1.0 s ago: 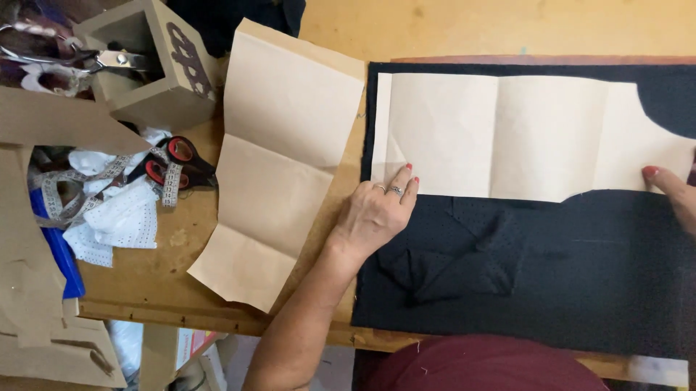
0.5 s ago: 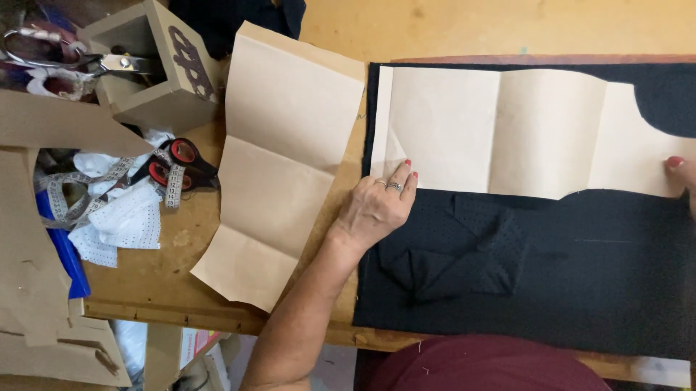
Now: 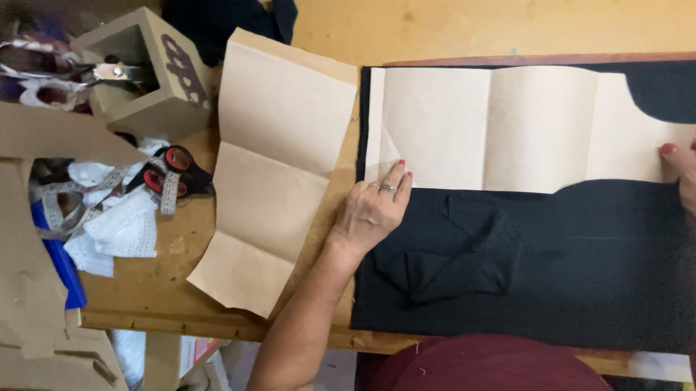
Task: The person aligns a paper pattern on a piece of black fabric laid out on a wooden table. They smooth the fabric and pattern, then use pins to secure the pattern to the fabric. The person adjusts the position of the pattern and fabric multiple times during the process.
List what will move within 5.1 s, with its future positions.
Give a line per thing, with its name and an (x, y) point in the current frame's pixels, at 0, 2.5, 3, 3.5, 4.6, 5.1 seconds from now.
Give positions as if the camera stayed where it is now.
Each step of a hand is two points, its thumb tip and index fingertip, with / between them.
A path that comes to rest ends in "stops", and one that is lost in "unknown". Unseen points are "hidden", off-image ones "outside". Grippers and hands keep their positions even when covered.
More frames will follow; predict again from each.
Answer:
left hand: (397, 181)/(406, 175) (372, 156)/(401, 154) (379, 155)/(424, 142) (380, 145)/(428, 140) (476, 153)/(475, 134) (603, 116)/(611, 83)

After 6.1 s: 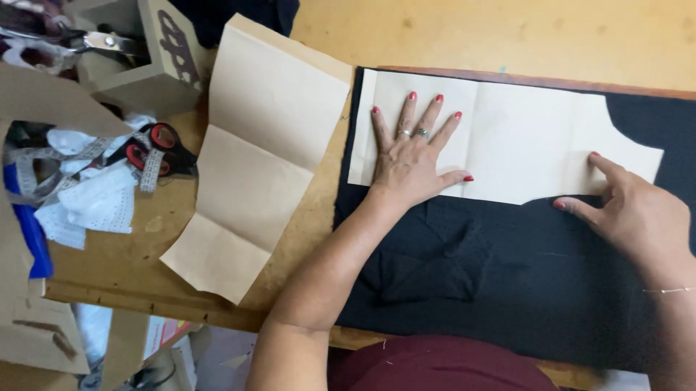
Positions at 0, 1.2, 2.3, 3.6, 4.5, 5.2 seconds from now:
left hand: (470, 175)/(459, 112) (464, 173)/(457, 109) (472, 174)/(457, 110) (461, 166)/(443, 102) (458, 160)/(432, 104) (399, 127)/(376, 128)
right hand: (559, 204)/(593, 160) (544, 174)/(561, 151) (533, 176)/(577, 130) (485, 60)/(474, 46) (381, 118)/(404, 90) (380, 117)/(400, 92)

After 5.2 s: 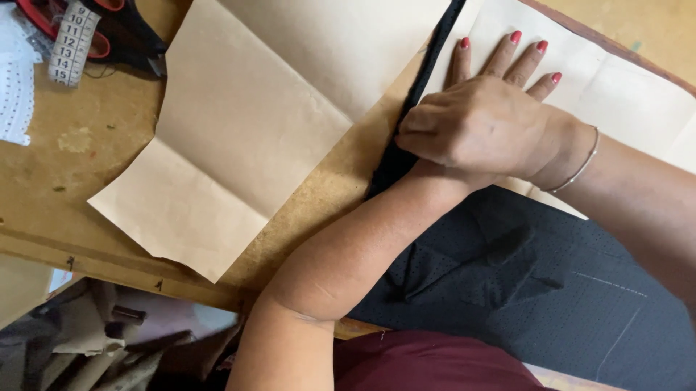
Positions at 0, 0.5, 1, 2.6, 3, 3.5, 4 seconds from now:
left hand: (475, 82)/(440, 73) (539, 160)/(515, 89) (540, 162)/(509, 98) (543, 162)/(561, 69) (541, 166)/(566, 75) (438, 109)/(522, 113) (480, 109)/(519, 127)
right hand: (455, 59)/(502, 31) (439, 81)/(423, 87) (440, 69)/(424, 81) unknown

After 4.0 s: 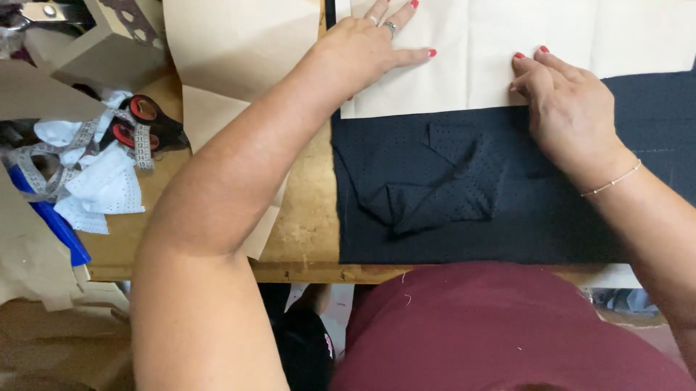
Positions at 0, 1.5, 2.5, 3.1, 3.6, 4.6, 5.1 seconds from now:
pink tailor's chalk: hidden hidden (532, 103) (581, 58) hidden hidden hidden
left hand: (386, 58)/(431, 54) (342, 80)/(434, 48) (334, 71)/(431, 52) (344, 70)/(435, 43) (430, 86)/(465, 41) (562, 48)/(593, 19) (570, 55)/(598, 22)
right hand: (525, 83)/(521, 86) (409, 116)/(400, 109) (542, 110)/(532, 103) (590, 61)/(584, 55) (552, 77)/(556, 82) (561, 88)/(550, 89) (602, 75)/(581, 74)

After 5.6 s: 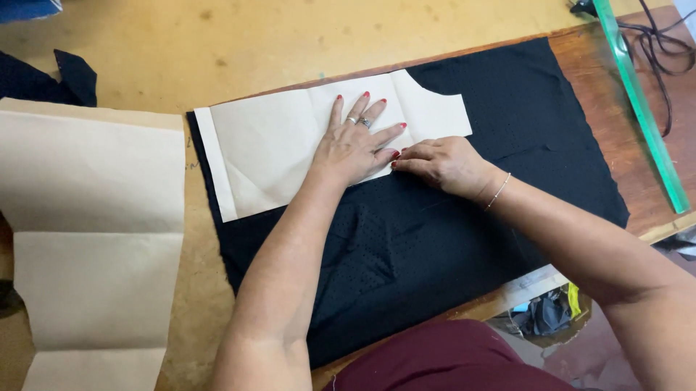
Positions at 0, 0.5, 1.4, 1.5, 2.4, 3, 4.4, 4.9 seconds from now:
right hand: (407, 167)/(397, 168) (427, 155)/(419, 155) (478, 139)/(469, 140) (481, 138)/(472, 139) (443, 133)/(448, 133) (457, 127)/(464, 129) (455, 129)/(462, 132) (454, 129)/(459, 134)

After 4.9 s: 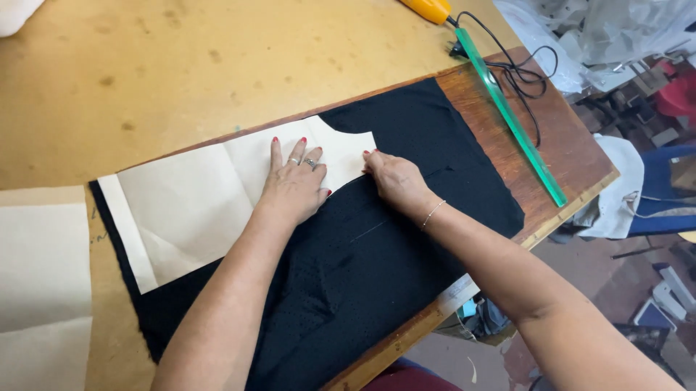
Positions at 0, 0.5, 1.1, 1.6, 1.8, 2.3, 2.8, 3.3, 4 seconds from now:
pink tailor's chalk: hidden hidden (385, 155) (377, 150) (375, 145) (374, 112) (361, 130) (335, 129) (354, 50)
left hand: (328, 189)/(325, 170) (358, 171)/(355, 167) (377, 204)/(377, 168) (377, 206)/(374, 163) (377, 206)/(374, 163) (377, 203)/(375, 162) (376, 204)/(375, 162) (375, 207)/(373, 165) (373, 199)/(374, 159)
right hand: (364, 166)/(370, 169) (373, 166)/(372, 163) (391, 157)/(389, 151) (381, 153)/(380, 149) (380, 147)/(378, 144) (378, 114)/(375, 107) (369, 129)/(367, 128) (342, 133)/(340, 129) (350, 57)/(351, 59)

